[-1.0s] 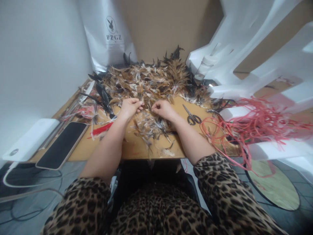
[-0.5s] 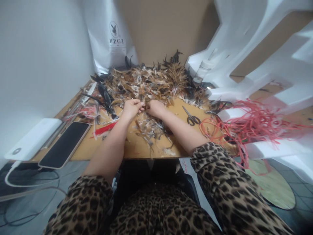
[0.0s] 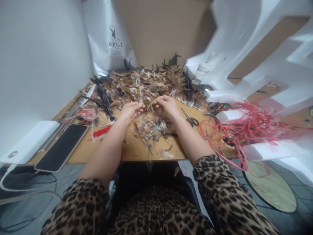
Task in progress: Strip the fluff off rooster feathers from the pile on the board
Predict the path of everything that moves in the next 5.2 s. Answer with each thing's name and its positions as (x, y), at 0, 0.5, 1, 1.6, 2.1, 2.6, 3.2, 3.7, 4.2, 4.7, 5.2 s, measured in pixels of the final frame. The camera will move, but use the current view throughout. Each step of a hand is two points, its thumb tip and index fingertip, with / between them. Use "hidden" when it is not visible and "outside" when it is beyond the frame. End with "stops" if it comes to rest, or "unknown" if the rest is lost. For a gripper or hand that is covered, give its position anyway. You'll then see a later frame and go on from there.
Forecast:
small bunch of brown feathers: (139, 98) (143, 99) (143, 98) (143, 99) (144, 101) (145, 100) (146, 100) (146, 101) (139, 96) (140, 96) (146, 100)
brown rooster feather: (152, 103) (146, 102) (145, 101) (145, 102) (146, 104) (147, 102) (147, 103) hidden hidden hidden hidden
left hand: (143, 104)/(143, 105) (147, 107)/(148, 105) (146, 105)/(146, 105) (146, 106)/(147, 106) (147, 109)/(148, 108) (150, 108)/(150, 110) (151, 110)/(151, 111) (151, 110)/(151, 111) (141, 102)/(141, 103) (142, 103)/(143, 104) (148, 108)/(149, 107)
right hand: (156, 99)/(156, 100) (150, 106)/(146, 105) (148, 108)/(146, 107) (146, 109)/(148, 104) (147, 109)/(147, 107) (148, 105)/(149, 105) (149, 105)/(150, 106) (148, 105)/(150, 108) (161, 107)/(160, 108) (159, 105)/(159, 107) (154, 102)/(155, 103)

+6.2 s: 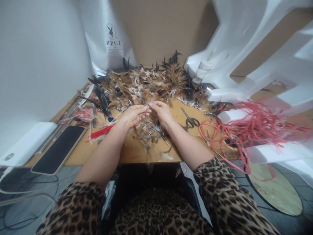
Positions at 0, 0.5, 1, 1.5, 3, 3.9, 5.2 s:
small bunch of brown feathers: (146, 101) (142, 97) (137, 96) (137, 96) (144, 100) (141, 97) (140, 98)
brown rooster feather: hidden hidden hidden (146, 95) (147, 102) hidden hidden
left hand: (148, 108)/(149, 109) (144, 104)/(145, 105) (140, 103)/(140, 103) (139, 103)/(140, 103) (147, 108)/(147, 110) (142, 104)/(142, 105) (142, 104)/(141, 105)
right hand: (150, 103)/(152, 106) (155, 100)/(156, 100) (157, 103)/(156, 103) (149, 99)/(149, 99) (148, 103)/(149, 105) (157, 101)/(157, 102) (155, 114)/(158, 115)

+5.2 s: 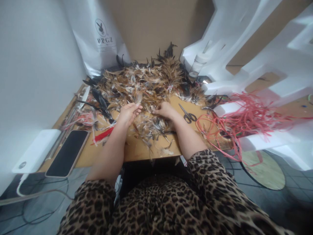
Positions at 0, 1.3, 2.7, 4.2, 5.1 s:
small bunch of brown feathers: (138, 99) (137, 98) (143, 102) (142, 100) (140, 99)
brown rooster feather: hidden (151, 107) (146, 104) (144, 103) hidden
left hand: (140, 104)/(140, 105) (139, 104)/(139, 105) (146, 108)/(146, 109) (145, 106)/(145, 107) (144, 105)/(143, 108)
right hand: (154, 112)/(156, 113) (156, 109)/(152, 107) (147, 104)/(148, 104) (144, 107)/(146, 104) (157, 99)/(157, 99)

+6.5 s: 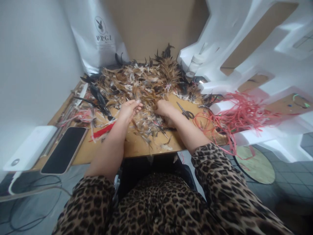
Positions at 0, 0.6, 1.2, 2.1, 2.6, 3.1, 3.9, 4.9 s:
small bunch of brown feathers: (137, 95) (139, 95) (142, 97) (143, 99) (142, 98) (144, 99) (142, 97) (141, 96)
brown rooster feather: (155, 108) (149, 100) (151, 102) (146, 104) (145, 102) (146, 102) hidden hidden
left hand: (141, 101)/(140, 103) (142, 102)/(142, 103) (145, 105)/(145, 107) (145, 106)/(145, 106) (145, 106)/(145, 106) (147, 107)/(147, 108) (145, 104)/(144, 106) (143, 104)/(144, 103)
right hand: (156, 112)/(157, 111) (149, 100)/(151, 101) (153, 103)/(154, 103) (145, 108)/(148, 105) (148, 103)/(149, 103) (147, 103)/(149, 104) (161, 94)/(161, 96) (158, 93)/(158, 93)

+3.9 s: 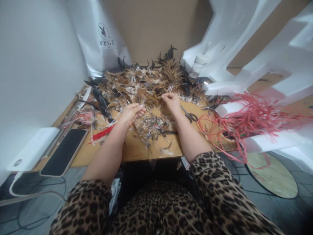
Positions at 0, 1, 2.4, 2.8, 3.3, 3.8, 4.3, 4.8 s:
brown feather with white fluff: (160, 96) (157, 95) (148, 100) (145, 102) hidden hidden hidden hidden
right hand: (162, 96)/(162, 98) (158, 94)/(158, 95) (148, 101)/(151, 102) (146, 103)/(148, 104) (157, 107)/(156, 108) (154, 105)/(154, 107) (151, 101)/(152, 102) (151, 101)/(153, 101)

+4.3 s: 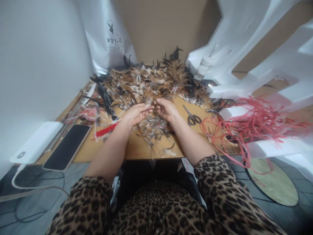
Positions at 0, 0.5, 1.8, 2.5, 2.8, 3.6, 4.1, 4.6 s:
small bunch of brown feathers: (148, 99) (145, 97) (148, 98) (148, 100) (145, 95) (129, 90) stops
left hand: (150, 107)/(150, 106) (147, 105)/(147, 104) (149, 105)/(150, 105) (152, 108)/(151, 110) (148, 103)/(147, 106) (133, 96)/(133, 98) (134, 97)/(134, 97) (135, 98)/(135, 98)
right hand: (156, 100)/(157, 101) (156, 100)/(158, 100) (152, 102)/(156, 106) (151, 104)/(155, 107) (153, 101)/(154, 103) (143, 111)/(144, 111) (155, 101)/(152, 100) (160, 97)/(159, 95)

